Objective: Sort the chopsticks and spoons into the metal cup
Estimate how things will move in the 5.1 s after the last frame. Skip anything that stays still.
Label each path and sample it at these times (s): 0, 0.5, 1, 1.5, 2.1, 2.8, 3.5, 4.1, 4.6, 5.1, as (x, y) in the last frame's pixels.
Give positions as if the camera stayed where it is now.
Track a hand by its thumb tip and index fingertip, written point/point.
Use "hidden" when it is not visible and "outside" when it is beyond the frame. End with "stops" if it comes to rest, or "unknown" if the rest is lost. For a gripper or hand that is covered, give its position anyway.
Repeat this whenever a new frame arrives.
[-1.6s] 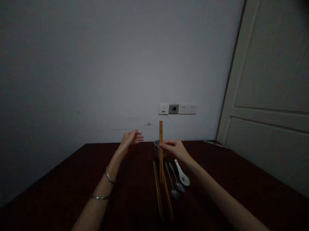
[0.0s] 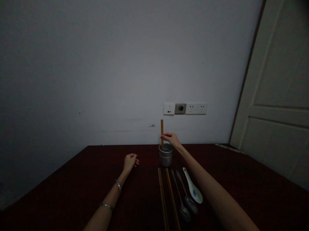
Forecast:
left hand: (136, 155)/(138, 157) (136, 155)/(137, 156) (135, 155)/(137, 155) (135, 155)/(137, 155) (135, 156)/(137, 155) (136, 155)/(137, 155) (136, 155)/(138, 156) (138, 155)/(139, 156) (154, 169)/(152, 172) (161, 174)/(156, 174)
right hand: (161, 136)/(162, 136) (161, 139)/(161, 140) (161, 140)/(161, 141) (162, 141)/(162, 141) (165, 138)/(165, 137) (187, 160)/(185, 158) (193, 170)/(189, 165) stops

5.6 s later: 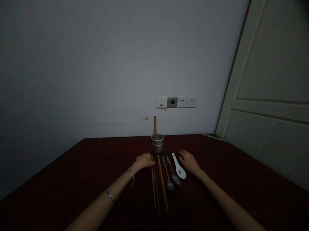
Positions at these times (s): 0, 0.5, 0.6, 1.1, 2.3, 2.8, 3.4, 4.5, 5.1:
pair of wooden chopsticks: (154, 182) (155, 182) (155, 182) (153, 183) (152, 183) (153, 168) (157, 160) (159, 158) (154, 153)
left hand: (154, 163)/(151, 163) (155, 163)/(152, 163) (155, 163)/(152, 163) (155, 164)/(153, 163) (154, 163)/(152, 162) (154, 146)/(150, 147) (157, 137)/(154, 140) (162, 136)/(161, 137) (158, 136)/(159, 137)

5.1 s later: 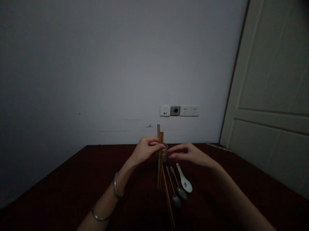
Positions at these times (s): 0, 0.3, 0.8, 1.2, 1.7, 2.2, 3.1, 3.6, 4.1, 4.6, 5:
pair of wooden chopsticks: (160, 162) (161, 161) (163, 161) (163, 165) (161, 165) (156, 161) (155, 159) (165, 141) (164, 127) (162, 137) (162, 139)
left hand: (165, 146)/(165, 146) (165, 146)/(167, 144) (167, 148)/(168, 148) (168, 150)/(169, 150) (165, 149)/(166, 148) (159, 144)/(159, 146) (158, 143)/(157, 137) (140, 144)/(141, 145) (140, 151)/(142, 153) stops
right hand: (173, 156)/(166, 152) (171, 136)/(167, 131) (166, 138)/(163, 133) (165, 140)/(163, 138) (166, 142)/(164, 136) (154, 159)/(152, 156) (154, 156)/(152, 156) (164, 138)/(163, 139) (163, 126)/(163, 126) (161, 136)/(161, 137) (160, 139)/(160, 140)

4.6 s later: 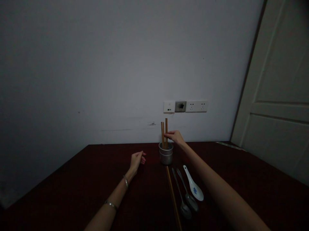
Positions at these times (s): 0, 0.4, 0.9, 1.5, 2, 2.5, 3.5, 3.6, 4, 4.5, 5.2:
left hand: (143, 151)/(145, 155) (143, 151)/(145, 155) (143, 151)/(145, 156) (144, 152)/(145, 156) (144, 152)/(146, 156) (144, 152)/(146, 157) (145, 153)/(146, 158) (145, 153)/(146, 157) (145, 155)/(146, 157) (156, 171)/(155, 174) (172, 178)/(168, 176)
right hand: (165, 135)/(165, 135) (164, 138)/(164, 139) (164, 139)/(164, 140) (164, 139)/(164, 140) (164, 140)/(165, 141) (167, 137)/(167, 140) (200, 167)/(197, 162) stops

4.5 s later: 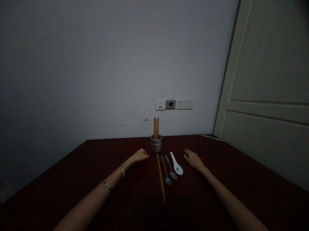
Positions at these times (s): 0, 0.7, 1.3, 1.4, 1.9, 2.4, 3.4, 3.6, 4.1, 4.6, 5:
pair of wooden chopsticks: (161, 178) (161, 178) (161, 179) (161, 180) (159, 163) (155, 149) (157, 152) (157, 151) (156, 150) (155, 151) (154, 151)
left hand: (148, 158)/(147, 160) (160, 162)/(157, 161) (161, 163)/(159, 161) (162, 162)/(159, 161) (160, 143)/(157, 146) (155, 131)/(152, 135) (158, 135)/(154, 139) (159, 135)/(155, 138) (156, 129)/(156, 127) (156, 131)/(158, 132) (155, 131)/(156, 132)
right hand: (184, 155)/(183, 151) (185, 155)/(183, 151) (185, 155)/(183, 151) (185, 154)/(183, 151) (186, 142)/(185, 138) (157, 144)/(153, 136) (152, 145)/(152, 147) (153, 143)/(152, 146) (153, 148)/(150, 148) (152, 149)/(149, 149) (151, 152)/(148, 149)

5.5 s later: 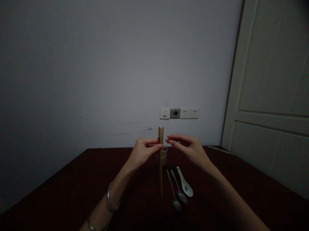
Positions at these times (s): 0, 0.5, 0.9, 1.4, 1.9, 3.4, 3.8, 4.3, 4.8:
pair of wooden chopsticks: (160, 168) (161, 169) (161, 168) (156, 166) (153, 164) (164, 128) (166, 131) (165, 139) (166, 142)
left hand: (163, 146)/(166, 145) (164, 148)/(168, 146) (165, 149)/(168, 149) (159, 145)/(162, 146) (156, 142)/(158, 144) (133, 151)/(134, 151) (131, 154)/(132, 153) (130, 156)/(131, 155) (130, 157)/(132, 157)
right hand: (171, 142)/(167, 139) (164, 143)/(162, 142) (163, 144)/(162, 144) (164, 143)/(160, 144) (154, 160)/(152, 159) (162, 123)/(164, 125) (165, 126)/(167, 127) (164, 136)/(165, 137) (165, 139)/(165, 141)

